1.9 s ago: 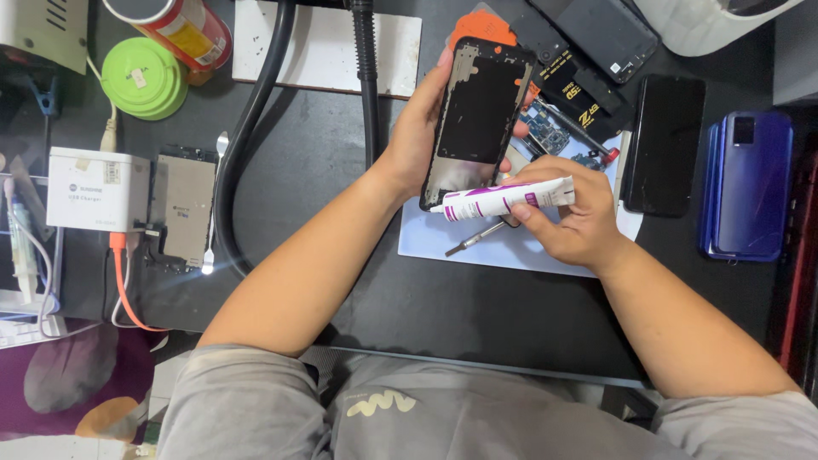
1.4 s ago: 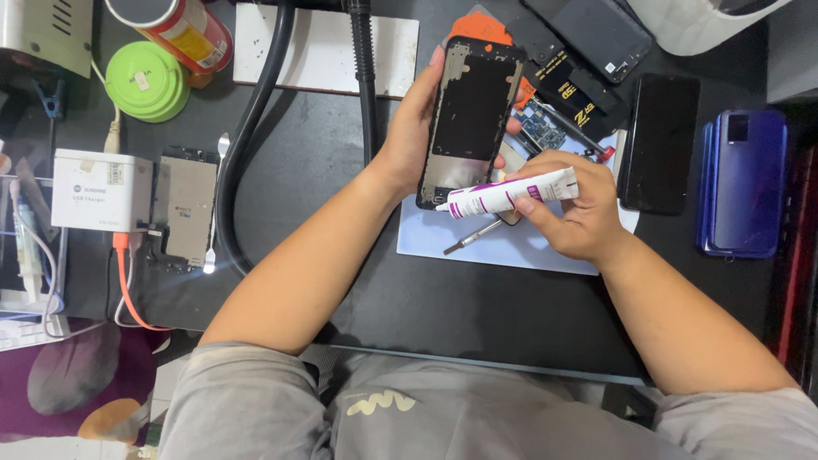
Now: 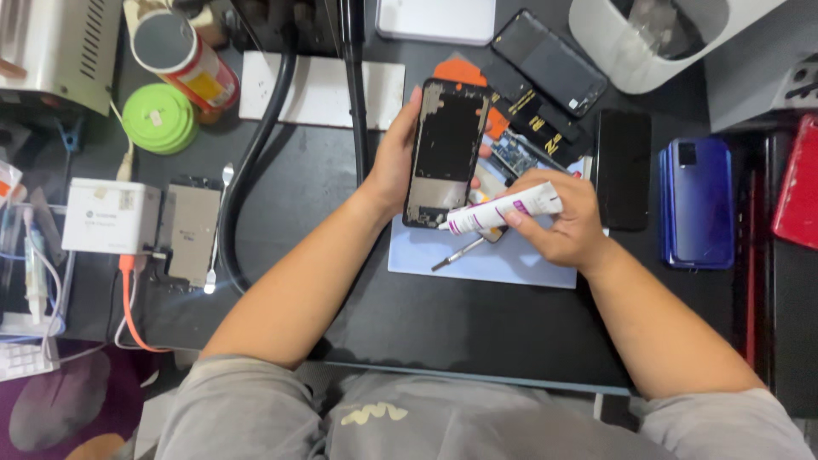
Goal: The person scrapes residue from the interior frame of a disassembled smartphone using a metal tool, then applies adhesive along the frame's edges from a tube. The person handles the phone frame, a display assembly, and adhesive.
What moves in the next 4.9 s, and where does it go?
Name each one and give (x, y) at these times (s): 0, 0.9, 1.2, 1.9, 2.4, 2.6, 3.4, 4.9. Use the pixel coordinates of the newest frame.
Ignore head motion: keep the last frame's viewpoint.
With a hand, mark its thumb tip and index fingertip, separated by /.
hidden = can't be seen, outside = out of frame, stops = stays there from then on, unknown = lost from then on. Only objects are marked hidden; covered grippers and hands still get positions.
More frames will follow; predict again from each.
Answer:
black smartphone frame: (446, 153) (452, 143) (440, 133) (434, 134) (436, 128) (446, 136) (446, 146) (477, 204)
white and purple adhesive tube: (502, 210) (512, 205) (542, 187) (564, 147) (568, 143) (582, 137) (547, 111) (586, 146)
left hand: (415, 88)/(482, 110) (419, 76)/(485, 95) (395, 68)/(467, 76) (371, 90)/(442, 74) (373, 81)/(449, 66) (390, 80)/(471, 78) (397, 88)/(477, 87) (474, 133)/(527, 171)
right hand: (510, 212)/(507, 201) (516, 210)/(513, 194) (557, 190)/(558, 167) (479, 207)/(521, 181) (509, 185)/(530, 181) (545, 173)/(558, 147) (539, 158)/(568, 115) (537, 153)/(584, 151)

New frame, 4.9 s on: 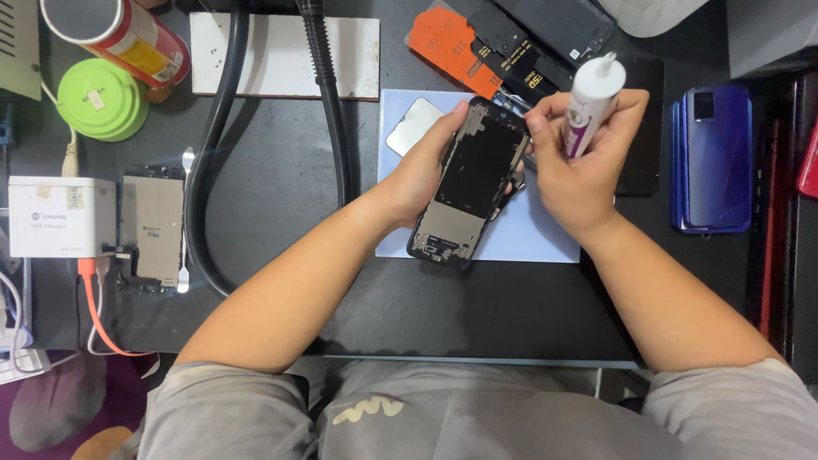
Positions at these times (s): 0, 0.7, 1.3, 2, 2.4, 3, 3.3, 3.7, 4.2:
black smartphone frame: (469, 181) (469, 183) (468, 184) (471, 183) (468, 183) (457, 167) (442, 143) stops
white and purple adhesive tube: (588, 107) (589, 95) (520, 146) (552, 123) (590, 125) (623, 81) (566, 87) (529, 113) (532, 121)
left hand: (462, 102)/(523, 140) (461, 103)/(521, 140) (465, 104)/(515, 146) (464, 107)/(514, 137) (456, 100)/(519, 138) (423, 77)/(509, 101) (391, 69)/(483, 76) (386, 77)/(476, 86) (389, 82)/(474, 95)
right hand: (533, 119)/(587, 114) (534, 120)/(591, 108) (514, 140)/(570, 130) (531, 132)/(586, 127) (541, 134)/(597, 97) (567, 107)/(616, 74) (541, 119)/(564, 88) (523, 142)/(542, 107) (523, 149)/(548, 110)

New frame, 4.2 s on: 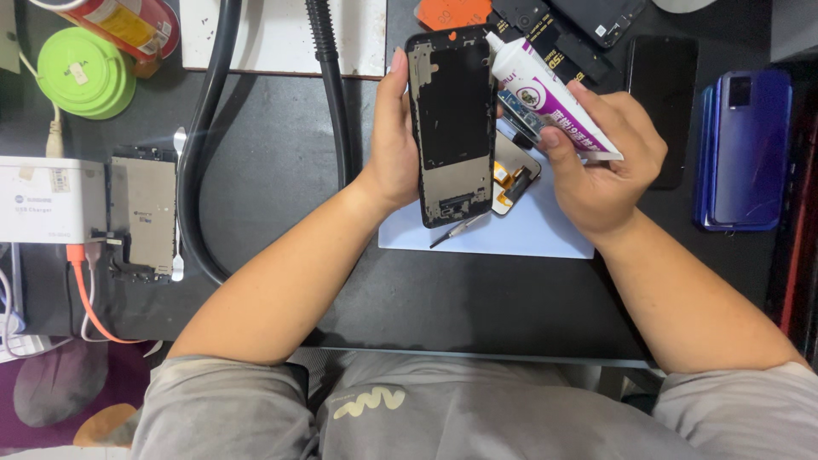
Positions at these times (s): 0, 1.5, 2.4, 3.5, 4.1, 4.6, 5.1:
black smartphone frame: (452, 125) (457, 129) (459, 140) (463, 147) (459, 144) (456, 143) (452, 140)
white and purple adhesive tube: (551, 100) (549, 110) (544, 137) (534, 148) (529, 148) (523, 152) (518, 155)
left hand: (395, 54)/(488, 70) (407, 70)/(492, 80) (411, 128)/(469, 82) (423, 139)/(475, 86) (419, 135)/(470, 84) (415, 134)/(465, 81) (403, 128)/(462, 80)
right hand: (540, 131)/(569, 88) (541, 130)/(569, 96) (539, 156)/(574, 121) (532, 166)/(560, 134) (529, 172)/(554, 135) (523, 173)/(543, 139) (520, 173)/(538, 142)

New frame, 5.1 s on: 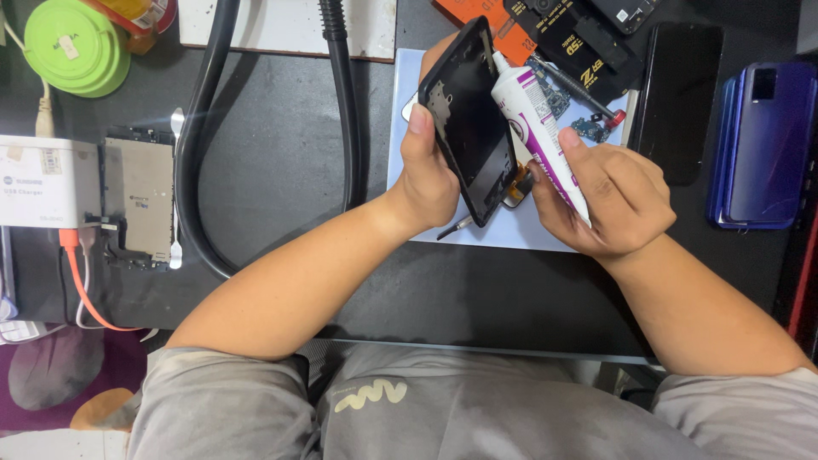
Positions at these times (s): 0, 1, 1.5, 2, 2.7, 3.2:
black smartphone frame: (468, 121) (457, 111) (442, 109) (448, 107) (454, 108) (454, 104)
white and purple adhesive tube: (539, 141) (528, 143) (577, 99) (530, 126) stops
left hand: (416, 107)/(483, 54) (389, 82)/(475, 68) (357, 54)/(459, 47) (370, 70)/(448, 50) (380, 73)/(453, 59) (380, 70)/(455, 49)
right hand: (539, 160)/(563, 127) (529, 164)/(550, 129) (574, 130)/(600, 76) (526, 146)/(556, 107) stops

